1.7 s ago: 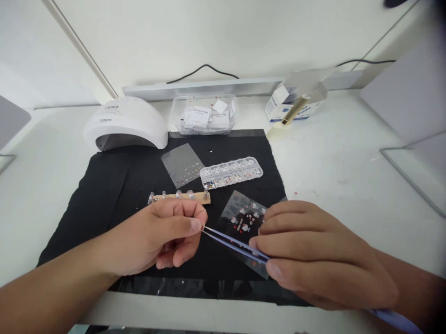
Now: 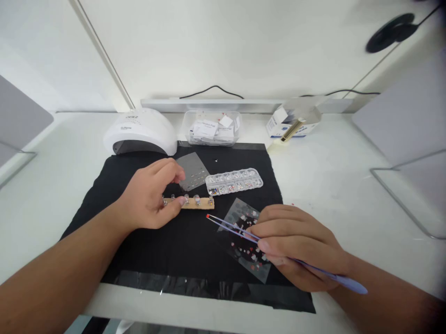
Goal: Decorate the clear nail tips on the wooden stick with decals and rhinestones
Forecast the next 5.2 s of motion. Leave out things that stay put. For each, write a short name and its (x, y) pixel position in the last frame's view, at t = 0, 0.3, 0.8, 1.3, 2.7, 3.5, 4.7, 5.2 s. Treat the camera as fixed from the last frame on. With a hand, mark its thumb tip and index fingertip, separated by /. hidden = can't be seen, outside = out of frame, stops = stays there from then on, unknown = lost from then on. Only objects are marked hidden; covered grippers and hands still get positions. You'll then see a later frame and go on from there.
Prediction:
purple tweezers: (268, 246) (271, 239) (278, 238) (243, 221) (225, 221) (225, 220) (226, 220) (233, 222)
tiny red decal: (208, 216) (209, 208) (209, 198) (190, 192) (185, 203) hidden hidden hidden
left hand: (181, 198)/(181, 187) (179, 188)/(178, 180) (154, 188)/(152, 181) (174, 206)/(184, 188) (175, 206)/(181, 204) (176, 208)/(187, 206) (175, 207)/(184, 203) (175, 207)/(184, 201)
right hand: (273, 249)/(258, 249) (268, 240)/(257, 240) (270, 232)/(259, 237) (240, 222)/(226, 221) (222, 224)/(208, 222) (221, 223)/(205, 221) (222, 222)/(211, 221) (230, 222)/(218, 220)

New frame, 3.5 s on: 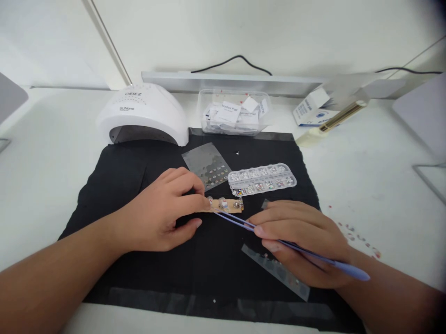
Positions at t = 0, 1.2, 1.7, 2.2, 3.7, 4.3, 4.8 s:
purple tweezers: (277, 238) (277, 238) (290, 242) (285, 251) (289, 259) (290, 229) (292, 227)
left hand: (197, 213)/(211, 211) (196, 212)/(209, 208) (195, 212)/(208, 206) (193, 206)/(205, 191) (193, 208)/(207, 193) (211, 223)/(213, 220) (202, 220)/(207, 219)
right hand: (266, 239)/(252, 240) (267, 237)/(256, 238) (281, 239)/(268, 239) (268, 246)/(259, 251) (278, 254)/(267, 260) (290, 230)/(277, 228) (289, 225)/(278, 223)

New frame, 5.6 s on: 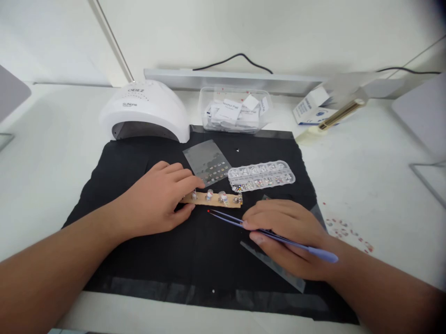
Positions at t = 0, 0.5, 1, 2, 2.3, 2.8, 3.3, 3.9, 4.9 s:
purple tweezers: (268, 233) (274, 238) (267, 236) (268, 237) (284, 245) (281, 236) (280, 227) (279, 234) (281, 235)
tiny red decal: (208, 212) (208, 212) (208, 212) (208, 211) (211, 210) (210, 200) (211, 191) (210, 200) hidden
left hand: (192, 200)/(200, 189) (191, 201)/(201, 191) (192, 200)/(202, 190) (192, 199)/(202, 189) (191, 200)/(203, 189) (190, 202)/(207, 186) (191, 203)/(210, 189) (193, 206)/(209, 201) (196, 207)/(210, 205)
right hand: (255, 230)/(247, 233) (258, 233)/(251, 237) (254, 231)/(245, 237) (255, 233)/(247, 237) (273, 241)/(262, 244) (267, 231)/(259, 235) (265, 221)/(257, 222) (262, 229)/(254, 232) (263, 230)/(258, 233)

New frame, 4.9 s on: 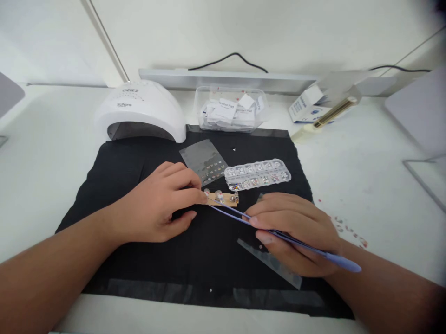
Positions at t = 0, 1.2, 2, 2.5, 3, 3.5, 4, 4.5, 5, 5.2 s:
purple tweezers: (275, 233) (296, 211) (301, 218) (310, 226) (323, 211) (326, 207) (336, 216) (266, 266) (264, 271) (264, 272)
clear nail tip: (206, 194) (206, 194) (206, 194) (206, 194) (206, 194) (206, 194) (206, 194) (206, 194) (201, 226) (202, 225)
left hand: (192, 207)/(207, 205) (192, 198)/(198, 201) (192, 201)/(198, 204) (190, 223)/(197, 216) (191, 219)/(192, 223) (195, 221)/(196, 224) (195, 219)/(195, 223) (190, 217)/(193, 218) stops
right hand: (259, 228)/(252, 231) (284, 212)/(283, 201) (282, 216)/(284, 206) (289, 223)/(293, 221) (295, 208)/(302, 204) (297, 204)/(304, 202) (312, 213)/(320, 213) (259, 261)/(254, 269) (256, 264)/(247, 265) (254, 265)/(248, 266)

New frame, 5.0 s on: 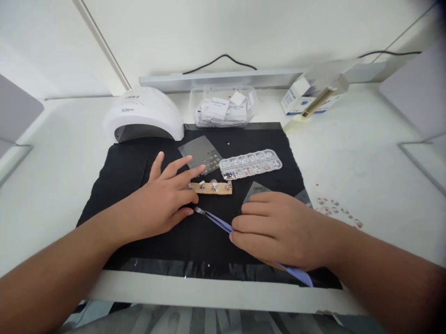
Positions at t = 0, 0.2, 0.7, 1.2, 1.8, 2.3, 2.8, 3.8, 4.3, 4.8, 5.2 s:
purple tweezers: (251, 242) (251, 243) (251, 244) (248, 248) (246, 252) (243, 252) (244, 253) (252, 271) (300, 185) (306, 180) (301, 180)
clear nail tip: (199, 211) (199, 210) (199, 210) (197, 210) (197, 210) (196, 209) (195, 207) (190, 220) (193, 180) (201, 181) (201, 181)
left hand: (188, 205)/(193, 206) (189, 205)/(194, 205) (188, 204)/(193, 205) (189, 203)/(193, 205) (189, 204)/(193, 205) (189, 205)/(193, 205) (187, 205)/(197, 204) (185, 221)/(188, 226) (193, 179)/(194, 178) (203, 182)/(200, 184) (203, 180)/(199, 184)
right hand: (243, 236)/(238, 240) (242, 238)/(239, 241) (238, 238)/(237, 239) (234, 241)/(232, 243) (232, 245)/(232, 245) (229, 245)/(228, 247) (231, 248)/(230, 248) (243, 289)/(246, 279) (291, 182)/(289, 180) (285, 179)/(285, 172) (282, 178)/(279, 173)

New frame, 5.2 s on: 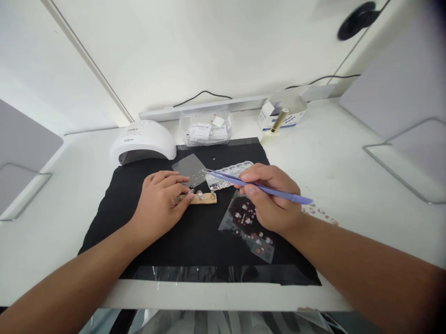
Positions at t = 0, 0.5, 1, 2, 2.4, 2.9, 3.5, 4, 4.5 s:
purple tweezers: (256, 186) (256, 189) (258, 184) (253, 178) (252, 176) (250, 176) (250, 177) (253, 174) (256, 189)
left hand: (191, 192)/(189, 196) (192, 194)/(190, 198) (185, 199)/(189, 196) (186, 200)/(192, 197) (186, 200)/(191, 199) (187, 202)/(192, 199) (187, 203)/(191, 199) (177, 198)/(182, 194) (172, 195)/(177, 187)
right hand: (244, 185)/(239, 181) (242, 189)/(237, 184) (249, 181)/(244, 178) (245, 175)/(242, 174) (244, 175)/(241, 173) (243, 174)/(241, 173) (241, 174)/(239, 174) (247, 172)/(243, 169) (245, 187)/(239, 191)

